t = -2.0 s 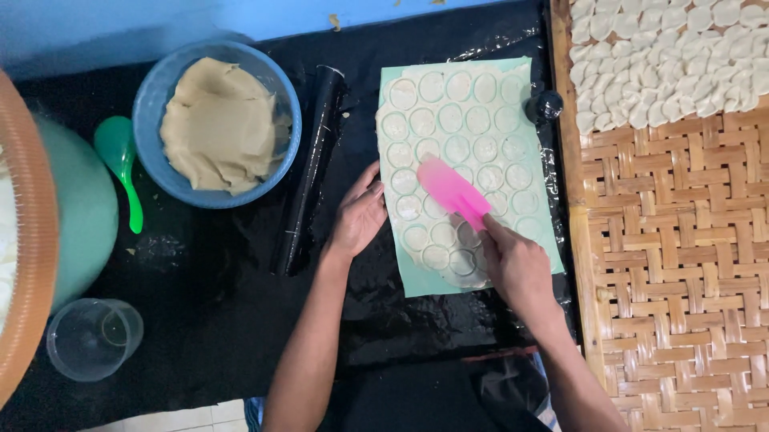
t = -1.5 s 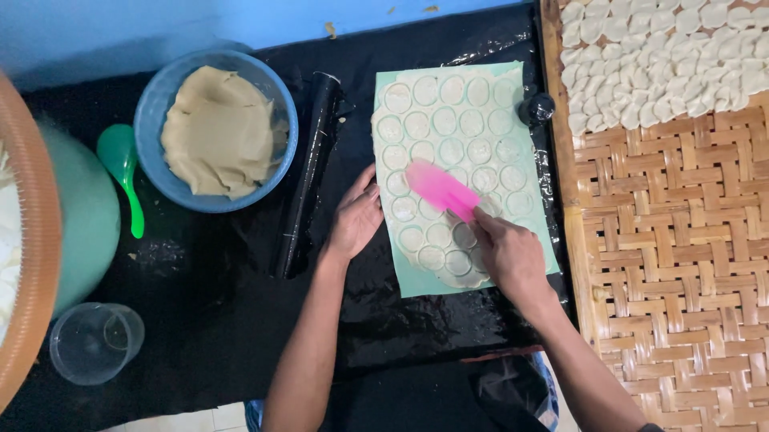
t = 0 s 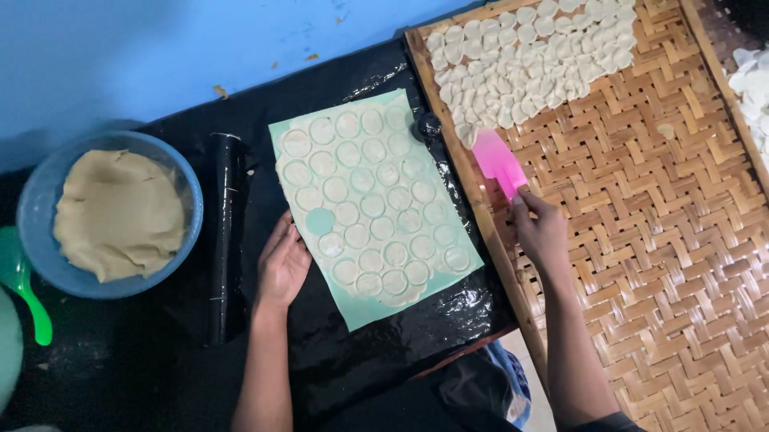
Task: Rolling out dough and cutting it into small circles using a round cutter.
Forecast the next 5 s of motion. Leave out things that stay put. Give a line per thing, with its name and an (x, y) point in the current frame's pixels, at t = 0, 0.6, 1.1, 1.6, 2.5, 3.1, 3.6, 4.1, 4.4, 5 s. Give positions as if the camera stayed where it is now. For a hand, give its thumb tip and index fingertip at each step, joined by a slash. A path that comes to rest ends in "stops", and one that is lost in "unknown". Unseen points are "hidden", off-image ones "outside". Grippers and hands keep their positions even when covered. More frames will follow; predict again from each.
pink spatula: (502, 166) (503, 171) (407, 207) (364, 213) (363, 205) (362, 196) (361, 196) (366, 217) (362, 214) (357, 216)
right hand: (518, 198)/(523, 190) (518, 204)/(522, 188) (442, 243)/(440, 223) (393, 247)/(393, 229) (394, 238)/(392, 220) (392, 230)/(390, 214) (391, 231)/(390, 215) (394, 250)/(395, 233) (388, 246)/(389, 232) (386, 249)/(382, 239)

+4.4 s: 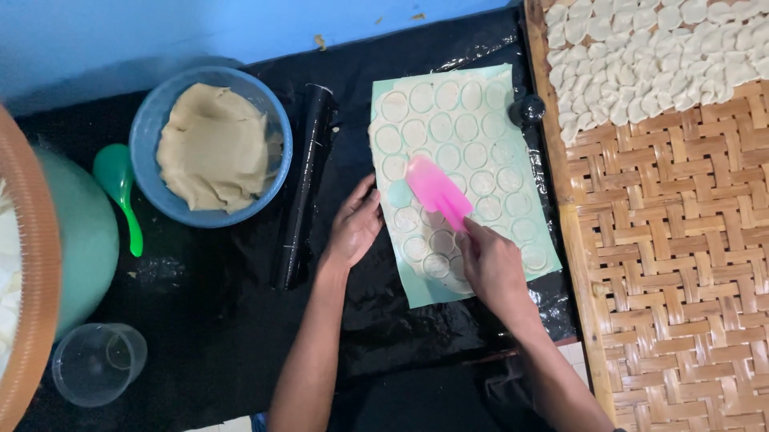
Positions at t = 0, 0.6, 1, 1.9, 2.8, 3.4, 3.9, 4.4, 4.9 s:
pink spatula: (441, 194) (434, 196) (557, 181) (622, 178) (439, 172) (428, 171) (507, 176) (634, 169) (639, 178)
small dough circle: (395, 168) (394, 168) (536, 144) (577, 137) stops
small dough circle: (388, 139) (388, 139) (388, 139) (388, 139) (388, 139) (394, 141) (482, 140) (619, 132) (594, 136)
right hand: (461, 234)/(464, 219) (458, 236)/(454, 225) (557, 230)/(550, 222) (619, 219)/(631, 210) (459, 214)/(462, 194) (451, 214)/(453, 200) (522, 227)/(517, 211) (631, 215)/(631, 204) (634, 221)/(647, 210)

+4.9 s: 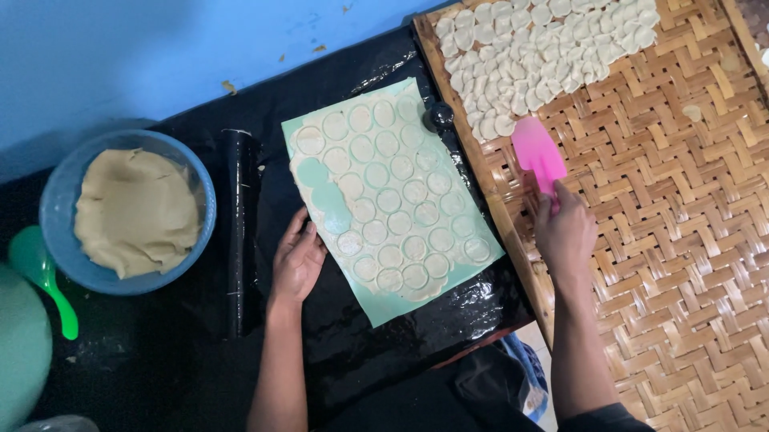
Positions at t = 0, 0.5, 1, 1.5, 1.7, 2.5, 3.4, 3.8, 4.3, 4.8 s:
pink spatula: (541, 156) (407, 200) (391, 221) (379, 214) (365, 219) (386, 224) (408, 223) (405, 222) (402, 224) (399, 226)
right hand: (546, 195)/(555, 182) (436, 236)/(438, 217) (421, 255)/(421, 236) (409, 251)/(409, 230) (401, 250)/(397, 227) (417, 256)/(417, 237) (437, 255)/(437, 236) (434, 257)/(434, 238) (431, 257)/(431, 239) (434, 263)/(430, 251)

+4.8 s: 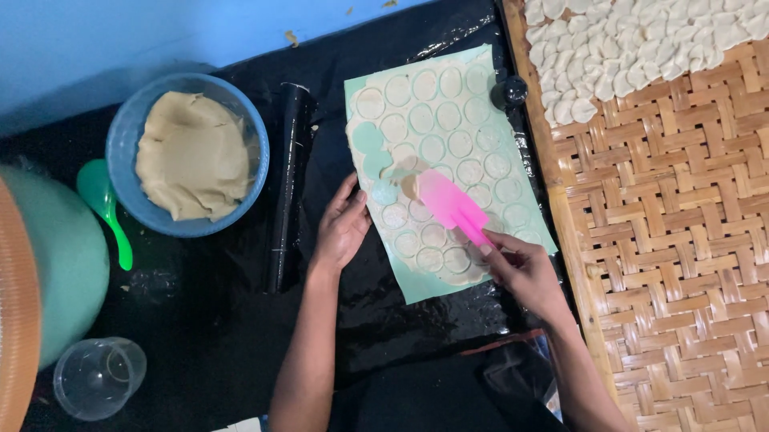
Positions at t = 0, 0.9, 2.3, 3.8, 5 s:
pink spatula: (453, 206) (638, 144) (454, 204) (435, 222) (649, 151)
small dough circle: (424, 185) (622, 107) (591, 107) stops
small dough circle: (394, 216) (394, 216) (394, 216) (396, 206) (621, 111)
right hand: (484, 251)/(481, 237) (641, 192)/(645, 182) (481, 249)/(486, 225) (467, 263)/(467, 246) (645, 195)/(658, 184)

